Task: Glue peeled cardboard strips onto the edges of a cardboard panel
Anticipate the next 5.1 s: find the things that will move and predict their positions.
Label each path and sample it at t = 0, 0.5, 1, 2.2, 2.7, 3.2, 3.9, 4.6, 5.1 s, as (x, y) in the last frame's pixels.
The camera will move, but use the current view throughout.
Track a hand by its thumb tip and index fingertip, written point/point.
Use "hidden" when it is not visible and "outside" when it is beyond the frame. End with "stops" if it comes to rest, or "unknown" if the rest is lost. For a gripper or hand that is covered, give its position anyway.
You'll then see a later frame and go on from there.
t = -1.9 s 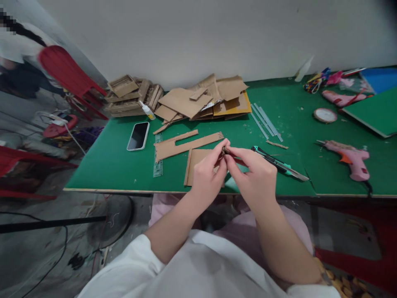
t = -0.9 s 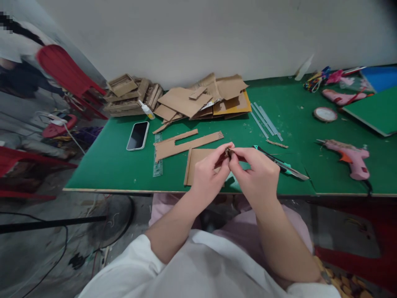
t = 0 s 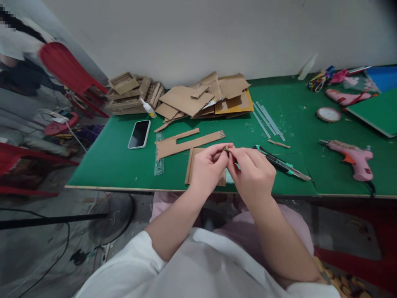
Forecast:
narrow corrugated cardboard strip: (227, 151) (227, 152) (224, 148) (214, 140) (233, 148) (229, 162) (217, 153) (215, 150) (212, 152)
left hand: (229, 152)/(233, 146) (227, 150)/(231, 146) (226, 148)/(229, 142) (216, 146)/(207, 129) (229, 170)/(229, 153) (231, 172)/(231, 150) (224, 169)/(235, 156) (225, 168)/(238, 155) (223, 166)/(239, 155)
right hand: (232, 156)/(229, 152) (233, 154)/(229, 153) (230, 155)/(225, 147) (231, 166)/(229, 158) (235, 160)/(235, 143) (234, 162)/(226, 151) (242, 168)/(232, 162) stops

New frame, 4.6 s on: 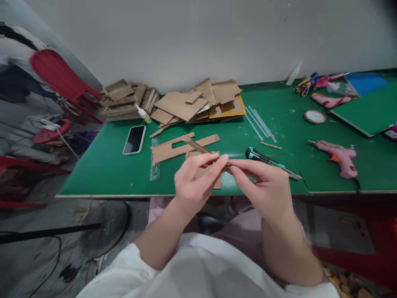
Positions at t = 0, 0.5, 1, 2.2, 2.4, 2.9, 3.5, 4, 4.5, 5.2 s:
narrow corrugated cardboard strip: (208, 154) (205, 155) (206, 155) (208, 144) (207, 144) (208, 142) (203, 147) (206, 145) (221, 150) (208, 143)
left hand: (218, 170)/(229, 158) (217, 169)/(230, 158) (215, 171)/(226, 160) (216, 167)/(215, 169) (224, 166)/(220, 176) (217, 169)/(226, 165) (221, 163)/(215, 177) (219, 166)/(217, 179) (212, 160)/(202, 178) (221, 163)/(222, 181)
right hand: (234, 170)/(225, 163) (235, 168)/(226, 164) (233, 168)/(226, 166) (232, 170)/(227, 166) (227, 170)/(223, 167) (222, 171)/(217, 168) (225, 163)/(221, 163) (225, 163)/(222, 164) (227, 167)/(217, 158) (229, 169)/(221, 161)

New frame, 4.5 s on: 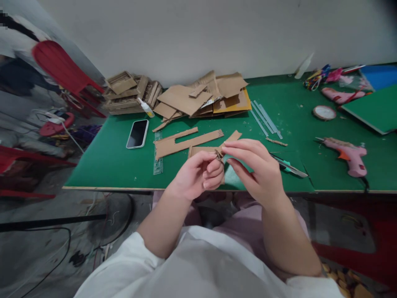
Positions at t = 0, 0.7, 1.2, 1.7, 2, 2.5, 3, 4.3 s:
narrow corrugated cardboard strip: (227, 145) (214, 137) (213, 145) (215, 135) (209, 139) (210, 146) (206, 138) (205, 146)
left hand: (217, 155)/(207, 172) (227, 158)/(227, 176) (229, 162)/(227, 181) (229, 164)/(227, 183) (231, 166)/(223, 185) (233, 168)/(225, 191) (231, 169)/(220, 187) (226, 159)/(229, 159)
right hand: (233, 162)/(223, 152) (234, 164)/(227, 156) (237, 162)/(234, 164) (238, 166)/(231, 157) (236, 167)/(230, 159) (241, 163)/(236, 166) (237, 166)/(229, 160) (234, 160)/(228, 159)

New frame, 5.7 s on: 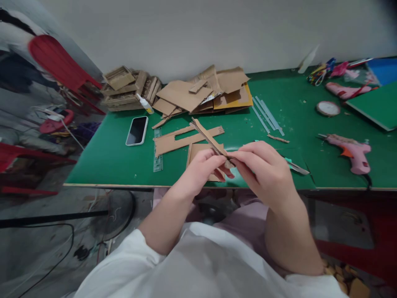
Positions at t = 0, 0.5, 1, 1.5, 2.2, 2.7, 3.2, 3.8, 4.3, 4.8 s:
narrow corrugated cardboard strip: (212, 142) (232, 155) (225, 174) (222, 179) (224, 167) (224, 172) (224, 167) (199, 144) (214, 153) (215, 155)
left hand: (227, 158)/(231, 164) (232, 165)/(235, 149) (234, 160)/(235, 149) (235, 162)/(238, 156) (231, 162)/(237, 152) (233, 161)/(241, 154) (228, 167)/(234, 160) (200, 139)/(200, 136) (211, 144)/(218, 143) unknown
right hand: (237, 163)/(229, 158) (243, 153)/(240, 157) (243, 153)/(239, 147) (243, 157)/(241, 159) (240, 157)/(240, 156) (241, 159)/(244, 162) (241, 149)/(244, 148) (219, 174)/(213, 157) (224, 169)/(216, 160) (222, 170)/(214, 163)

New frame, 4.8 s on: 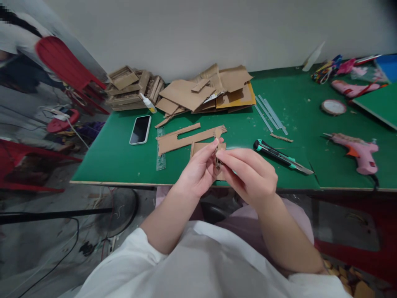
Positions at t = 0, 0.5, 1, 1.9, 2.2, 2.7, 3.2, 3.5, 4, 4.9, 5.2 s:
narrow corrugated cardboard strip: (218, 153) (219, 151) (220, 152) (220, 150) (223, 152) (215, 144) (204, 138) (206, 137) (214, 144) (221, 148) (223, 149)
right hand: (225, 168)/(217, 161) (226, 168)/(220, 162) (229, 170)/(222, 162) (232, 170)/(225, 164) (237, 167)/(232, 160) (232, 175)/(227, 160) (235, 170)/(229, 159) (237, 170)/(228, 161) (237, 168)/(225, 156) (236, 157)/(227, 148) (237, 159)/(228, 151)

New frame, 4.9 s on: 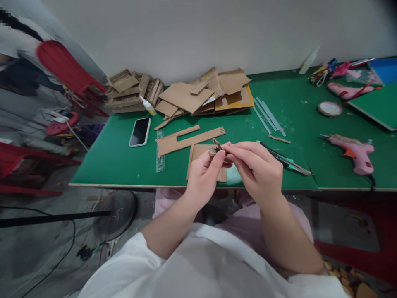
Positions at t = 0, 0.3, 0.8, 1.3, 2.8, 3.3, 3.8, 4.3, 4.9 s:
narrow corrugated cardboard strip: (220, 150) (222, 151) (223, 150) (222, 151) (221, 150) (227, 147) (232, 144) (238, 141) (235, 139)
left hand: (224, 151)/(233, 151) (226, 152)/(235, 155) (227, 153)/(234, 154) (224, 153)/(233, 152) (223, 152)/(229, 159) (224, 151)/(231, 145) (231, 147)/(231, 140) (234, 150)/(235, 141) (236, 151)/(236, 144)
right hand: (234, 158)/(225, 149) (235, 160)/(226, 152) (232, 160)/(227, 151) (231, 157)/(225, 152) (229, 156)/(227, 150) (236, 149)/(231, 146) (235, 148)/(233, 145) (242, 143)/(240, 147) (242, 146)/(237, 143)

